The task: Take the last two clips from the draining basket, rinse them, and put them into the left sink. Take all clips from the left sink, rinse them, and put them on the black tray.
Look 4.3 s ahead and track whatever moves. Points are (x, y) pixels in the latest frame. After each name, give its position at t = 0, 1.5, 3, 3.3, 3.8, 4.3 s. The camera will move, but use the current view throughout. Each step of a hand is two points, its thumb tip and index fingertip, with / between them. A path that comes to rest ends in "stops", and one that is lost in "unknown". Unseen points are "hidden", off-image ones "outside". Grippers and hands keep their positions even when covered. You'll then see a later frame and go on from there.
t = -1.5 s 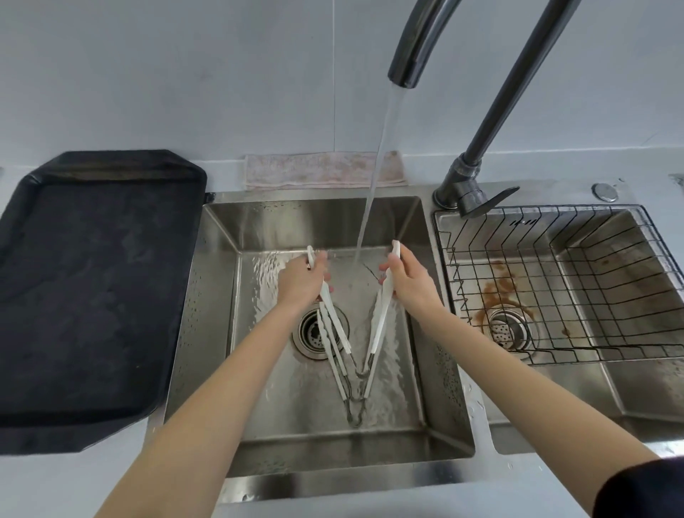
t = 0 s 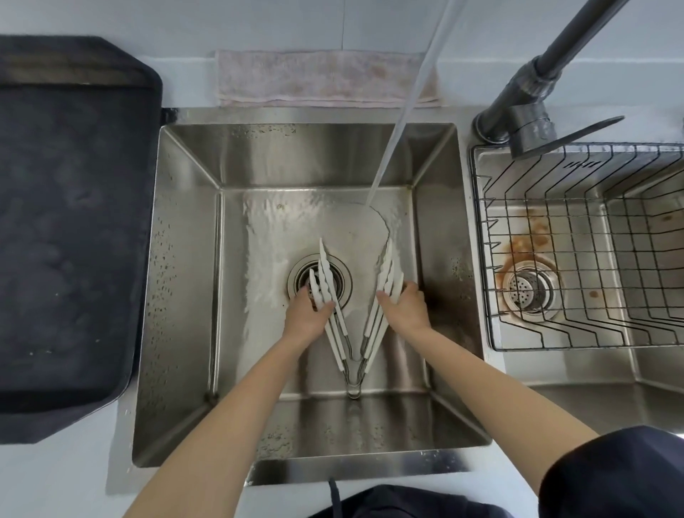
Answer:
bunch of white tongs: (354, 315) (348, 242) (408, 218) (413, 223) (422, 209) (396, 219)
left hand: (333, 300)/(325, 294) (328, 227)/(323, 224) (441, 147)/(428, 138) (450, 136)/(435, 150) (418, 127)/(413, 142) (353, 150)/(347, 162)
right hand: (378, 288)/(402, 283) (358, 206)/(370, 191) (413, 188)/(424, 209) (420, 194)/(429, 208) (452, 180)/(458, 187) (414, 158)/(425, 158)

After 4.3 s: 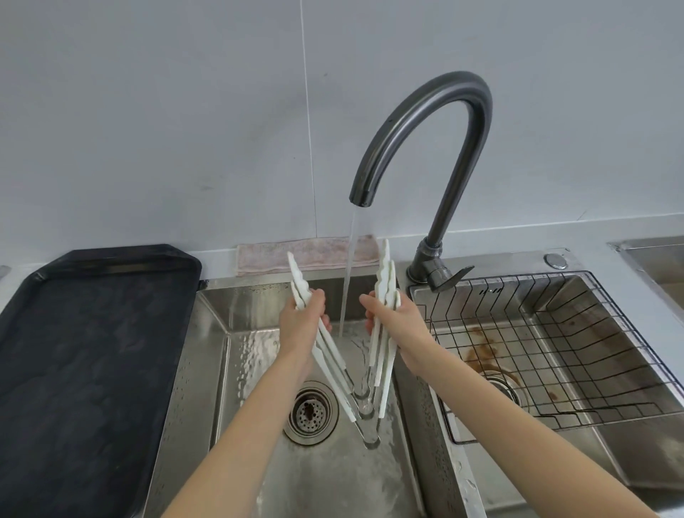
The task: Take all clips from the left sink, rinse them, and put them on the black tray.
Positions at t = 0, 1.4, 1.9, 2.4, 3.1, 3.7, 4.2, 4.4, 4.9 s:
bunch of white tongs: (353, 336) (324, 354) (323, 355) (328, 360) (341, 354) (322, 352) (244, 347) (175, 342) (112, 347)
left hand: (321, 296)/(317, 303) (283, 323)/(279, 330) (285, 323)/(279, 329) (304, 321)/(296, 323) (335, 358)/(333, 347) (312, 359)/(310, 342) (222, 339)/(226, 333) (152, 332)/(153, 328) (97, 340)/(100, 341)
right hand: (358, 298)/(365, 297) (464, 260)/(457, 253) (459, 251)/(468, 235) (336, 342)/(351, 324) (351, 338)/(360, 334) (333, 348)/(337, 342) (252, 333)/(253, 338) (190, 329)/(197, 330) (133, 335)/(128, 333)

